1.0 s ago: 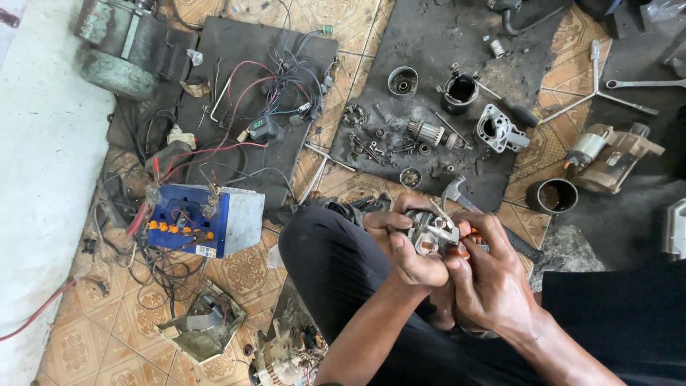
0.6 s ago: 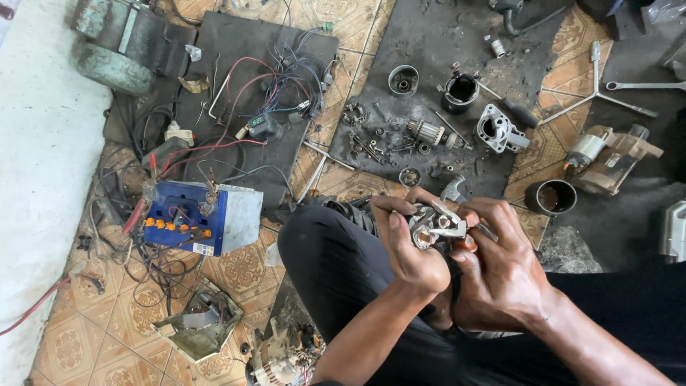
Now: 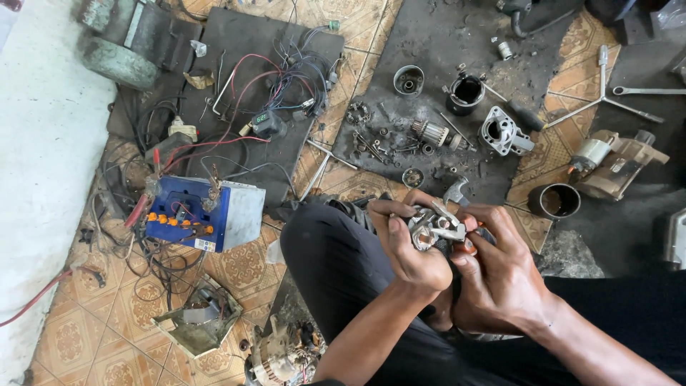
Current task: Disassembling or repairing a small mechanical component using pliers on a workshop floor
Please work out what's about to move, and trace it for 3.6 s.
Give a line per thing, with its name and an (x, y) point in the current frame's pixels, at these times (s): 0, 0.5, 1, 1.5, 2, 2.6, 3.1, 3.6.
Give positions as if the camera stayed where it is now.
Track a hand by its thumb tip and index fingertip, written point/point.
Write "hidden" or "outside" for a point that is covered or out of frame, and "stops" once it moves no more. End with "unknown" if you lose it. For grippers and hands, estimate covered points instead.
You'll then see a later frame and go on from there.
orange-handled pliers: (465, 233) (469, 228) (486, 224) (470, 238) (460, 249) (462, 243) (472, 235) (473, 247)
left hand: (400, 221)/(412, 212) (402, 203)/(426, 210) (420, 201)/(439, 201) (400, 229)/(412, 216) (417, 246)/(421, 230) (431, 237)/(420, 217) (403, 222)/(431, 220) (400, 216)/(416, 199)
right hand: (455, 259)/(470, 253) (460, 252)/(467, 235) (478, 242)/(482, 200) (468, 261)/(462, 241) (465, 259)/(433, 259) (456, 260)/(448, 259) (465, 259)/(467, 242) (469, 268)/(457, 242)

